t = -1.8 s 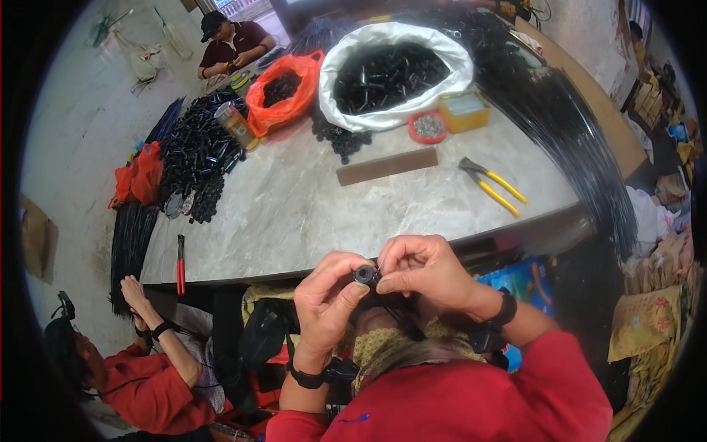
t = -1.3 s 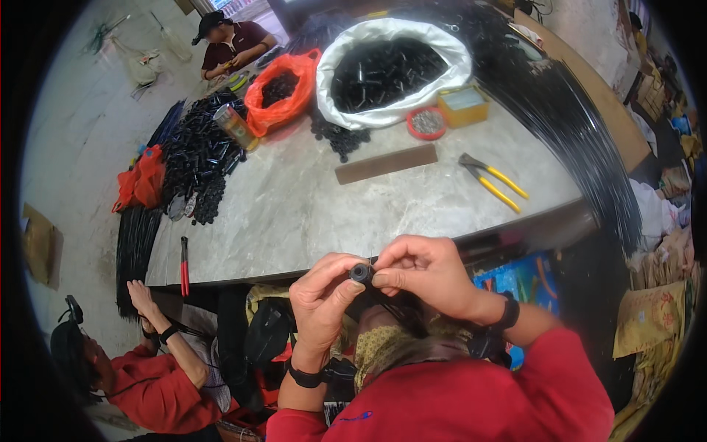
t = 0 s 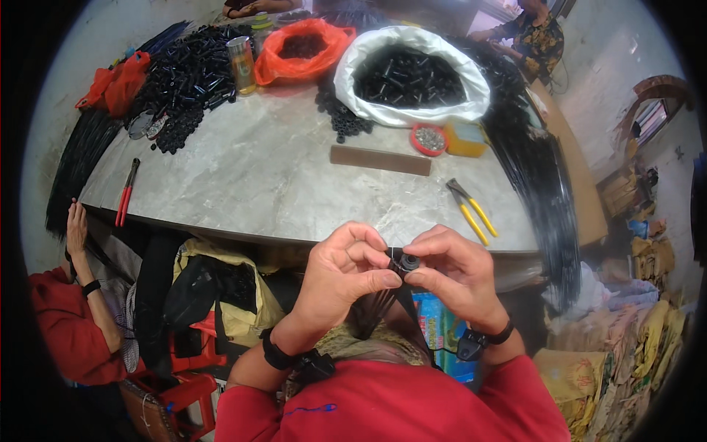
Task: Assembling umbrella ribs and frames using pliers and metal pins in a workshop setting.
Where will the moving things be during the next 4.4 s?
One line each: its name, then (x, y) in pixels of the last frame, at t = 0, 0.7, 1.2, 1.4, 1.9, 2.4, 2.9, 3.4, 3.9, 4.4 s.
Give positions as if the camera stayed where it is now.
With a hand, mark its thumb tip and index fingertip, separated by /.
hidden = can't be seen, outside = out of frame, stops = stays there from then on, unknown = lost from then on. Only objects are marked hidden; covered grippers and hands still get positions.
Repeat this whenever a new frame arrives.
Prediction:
black umbrella rib bundle with round hub: (404, 266) (416, 271) (417, 274) (422, 273) (420, 273) (407, 270) (387, 263) (362, 259) (340, 271) (349, 264)
thin metal wire: (394, 259) (407, 261) (400, 259) (406, 262) (412, 263) (397, 260) (371, 249) (374, 251) (349, 254) (377, 249)
left hand: (394, 276)/(381, 241) (406, 284)/(406, 256) (413, 282)/(407, 254) (414, 282)/(410, 256) (411, 276)/(405, 260) (395, 266)/(403, 253) (378, 261)/(387, 244) (370, 270)/(355, 244) (349, 278)/(334, 251) (367, 268)/(363, 238)
right hand: (408, 275)/(409, 251) (420, 279)/(419, 253) (422, 282)/(418, 255) (424, 284)/(422, 254) (426, 280)/(424, 256) (414, 273)/(411, 252) (382, 284)/(385, 261) (360, 279)/(376, 262) (349, 297)/(353, 279) (339, 309)/(341, 313)

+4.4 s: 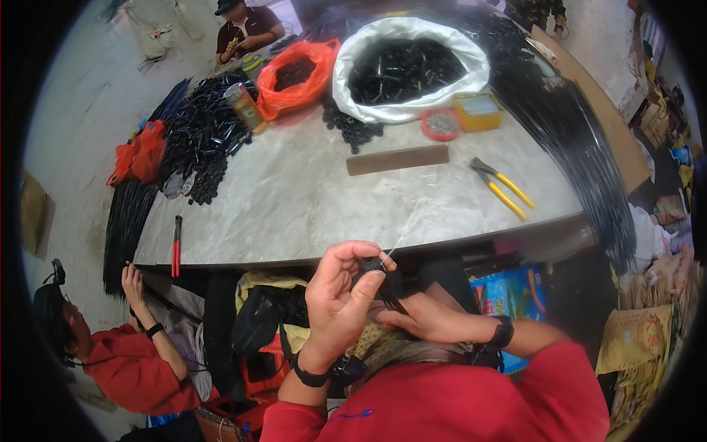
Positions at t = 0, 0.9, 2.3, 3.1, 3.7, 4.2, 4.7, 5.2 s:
black umbrella rib bundle with round hub: (376, 271) (382, 273) (378, 283) (381, 282) (377, 275) (397, 292) (384, 276) (392, 278)
yellow-handled pliers: (499, 185) (499, 185) (469, 267) (446, 282) (446, 264) (463, 292) (450, 263) (454, 280)
thin metal wire: (388, 255) (401, 266) (400, 274) (401, 276) (392, 271) (421, 298) (396, 277) (405, 281)
left hand: (382, 275)/(372, 247) (389, 281)/(378, 258) (387, 294)/(373, 271) (392, 296)/(379, 269) (387, 283)/(371, 261) (405, 303)/(394, 278) (390, 285)/(378, 264) (399, 290)/(388, 268)
right hand: (380, 314)/(385, 316) (403, 279)/(406, 257) (486, 287)/(474, 282) (463, 302)/(441, 276) (466, 266)/(452, 246) (473, 333)/(487, 295) (472, 270)/(452, 237) (468, 297)/(461, 258)

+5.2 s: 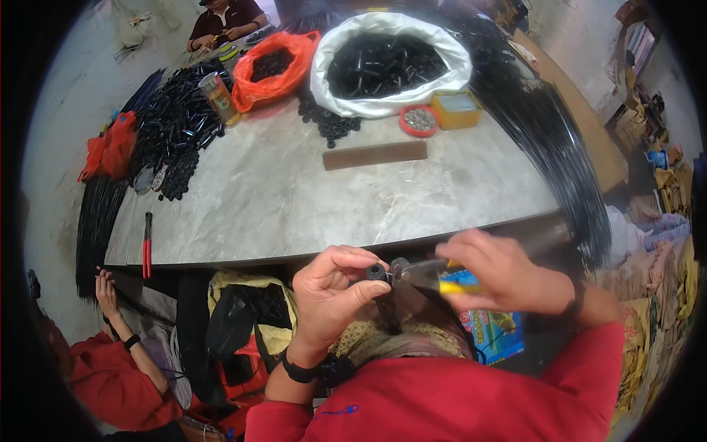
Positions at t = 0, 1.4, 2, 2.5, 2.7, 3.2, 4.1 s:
black umbrella rib bundle with round hub: (377, 275) (381, 277) (381, 275) (383, 267) (386, 266) (391, 273) (381, 269)
yellow-handled pliers: (440, 275) (440, 295) (443, 296) (438, 280) (443, 274) (448, 283) (441, 278)
thin metal wire: (390, 277) (395, 277) (395, 276) (396, 265) (399, 265) hidden hidden
left hand: (384, 287)/(372, 265) (390, 286)/(373, 263) (390, 285)/(375, 262) (391, 277)/(382, 255) (391, 276)/(381, 253) (394, 283)/(387, 259) (386, 281)/(379, 254)
right hand: (453, 292)/(446, 253) (453, 330)/(444, 302) (452, 320)/(444, 317) (446, 321)/(443, 288) (456, 287)/(460, 247) (465, 301)/(446, 264) (452, 300)/(440, 269)

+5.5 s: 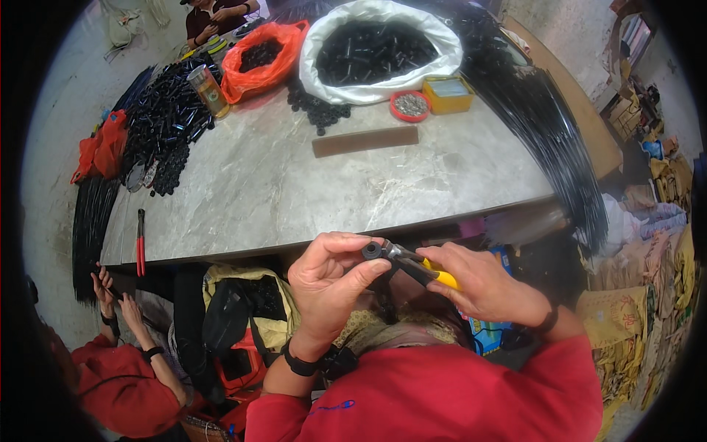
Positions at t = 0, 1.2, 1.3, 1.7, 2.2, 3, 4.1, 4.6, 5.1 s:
black umbrella rib bundle with round hub: (372, 255) (363, 251) (364, 251) (364, 250) (363, 249) (344, 237) (350, 244) (353, 249) (354, 252)
yellow-handled pliers: (424, 269) (414, 262) (415, 262) (414, 260) (415, 255) (451, 167) stops
thin metal pin: hidden hidden hidden hidden hidden hidden hidden (420, 96) (418, 138)
left hand: (382, 266)/(366, 243) (371, 259)/(355, 238) (371, 260)/(355, 238) (372, 260)/(358, 237) (368, 259)/(354, 237) (352, 245)/(337, 223) (357, 255)/(347, 232) stops
right hand: (430, 289)/(423, 250) (424, 274)/(411, 232) (423, 275)/(411, 233) (423, 273)/(411, 235) (425, 264)/(418, 237) (450, 182)/(463, 170) (421, 95)/(421, 104) (429, 91)/(423, 102) (424, 139)/(430, 157)

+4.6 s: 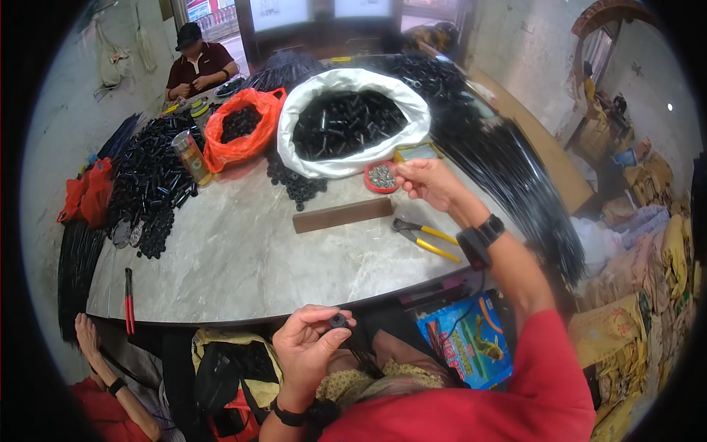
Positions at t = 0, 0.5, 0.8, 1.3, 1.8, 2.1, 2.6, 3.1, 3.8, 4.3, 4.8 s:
black umbrella rib bundle with round hub: (339, 324) (340, 326) (338, 326) (331, 327) (330, 327) (328, 327) (327, 326) (327, 326) (326, 336) (322, 338) (319, 338)
thin metal pin: (392, 169) (392, 216) (376, 261) (364, 289) (348, 312) (338, 318) (335, 320) (337, 320) (337, 332) stops
left hand: (347, 330)/(335, 311) (346, 332)/(334, 313) (345, 332)/(332, 313) (338, 333)/(325, 314) (338, 335)/(326, 317) (336, 335)/(322, 318) (334, 333)/(318, 316) (337, 333)/(320, 315) (337, 344)/(320, 325) (333, 347)/(314, 327) (327, 347)/(312, 327)
right hand: (401, 164)/(395, 175) (397, 217)/(404, 233) (383, 259)/(383, 259) (374, 288)/(366, 281) (357, 313)/(357, 308) (349, 318)/(344, 316) (343, 317)/(339, 318) (342, 320)/(338, 318) (338, 334)/(339, 328) (332, 336)/(335, 328) (329, 338)/(333, 329)

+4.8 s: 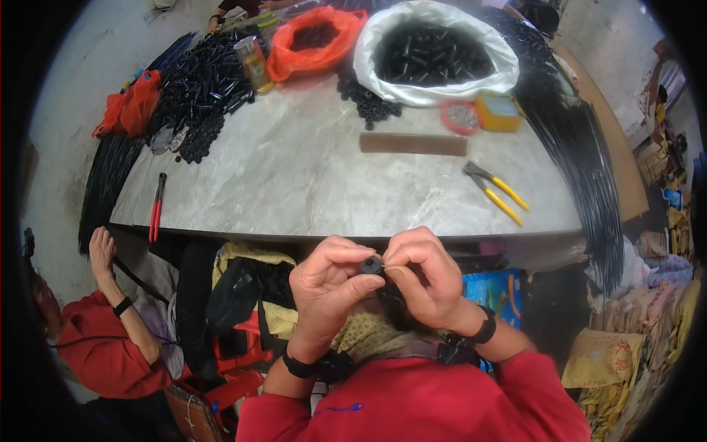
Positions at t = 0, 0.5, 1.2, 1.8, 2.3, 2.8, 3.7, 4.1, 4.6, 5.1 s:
black umbrella rib bundle with round hub: (372, 267) (364, 258) (364, 265) (373, 270) (379, 272) (383, 274) (380, 270) (389, 274) (399, 277) (402, 278)
yellow-handled pliers: (494, 190) (494, 190) (489, 181) (453, 289) (444, 291) (457, 292) (455, 276) (452, 281) (455, 280) (460, 276)
thin metal pin: (390, 266) (375, 255) hidden hidden hidden hidden hidden hidden hidden hidden
left hand: (378, 281)/(368, 254) (368, 264)/(356, 243) (368, 275)/(363, 252) (377, 282)/(369, 254) (384, 282)/(372, 257) (388, 285)/(378, 261) (388, 285)/(380, 256) (393, 290)/(388, 261) (403, 291)/(398, 265) (405, 292)/(400, 263)
right hand: (385, 270)/(392, 260) (420, 233)/(422, 228) (483, 191)/(498, 176) (453, 303)/(437, 298) (446, 307)/(436, 305) (452, 305)/(448, 310) (464, 305)/(446, 270) (456, 289)/(432, 251) (468, 284)/(446, 250) (474, 273)/(454, 249)

